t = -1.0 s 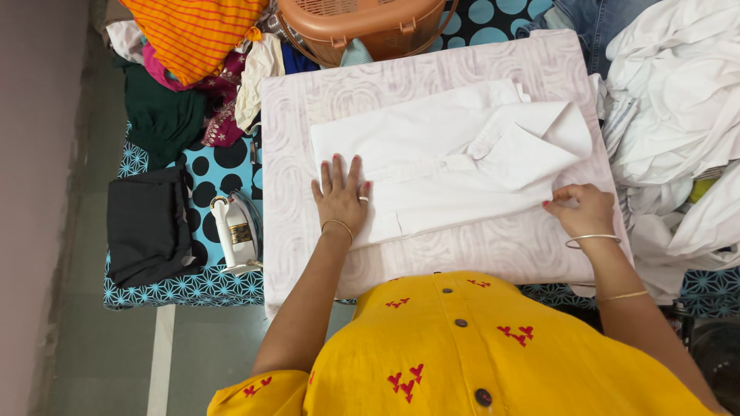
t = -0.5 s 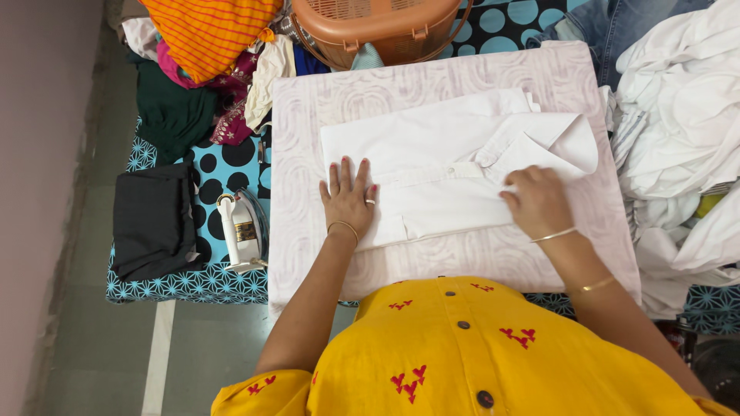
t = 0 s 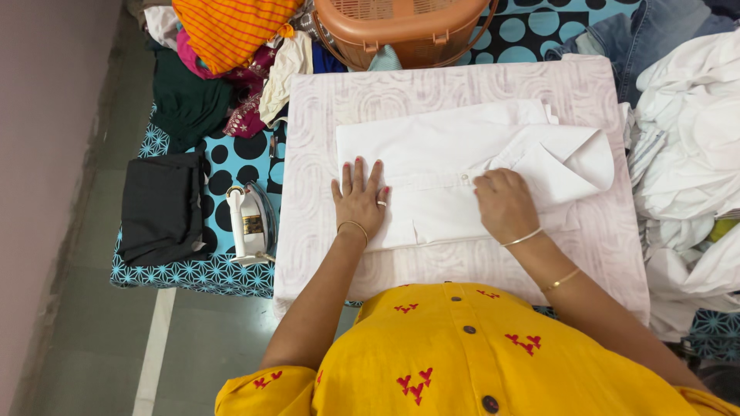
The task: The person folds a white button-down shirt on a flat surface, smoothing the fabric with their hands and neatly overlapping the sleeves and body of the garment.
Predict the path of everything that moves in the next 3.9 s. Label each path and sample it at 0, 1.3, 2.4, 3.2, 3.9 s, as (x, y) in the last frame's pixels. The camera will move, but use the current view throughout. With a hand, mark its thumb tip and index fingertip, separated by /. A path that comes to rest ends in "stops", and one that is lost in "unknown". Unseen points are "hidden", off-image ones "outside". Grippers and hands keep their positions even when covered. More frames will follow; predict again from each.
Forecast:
left hand: (385, 188)/(377, 161) (399, 198)/(395, 169) (362, 209)/(344, 192) (356, 235)/(340, 211) (351, 249)/(343, 219)
right hand: (480, 191)/(480, 185) (445, 201)/(440, 170) (588, 172)/(580, 185) (573, 174)/(560, 176) (579, 176)/(568, 175)

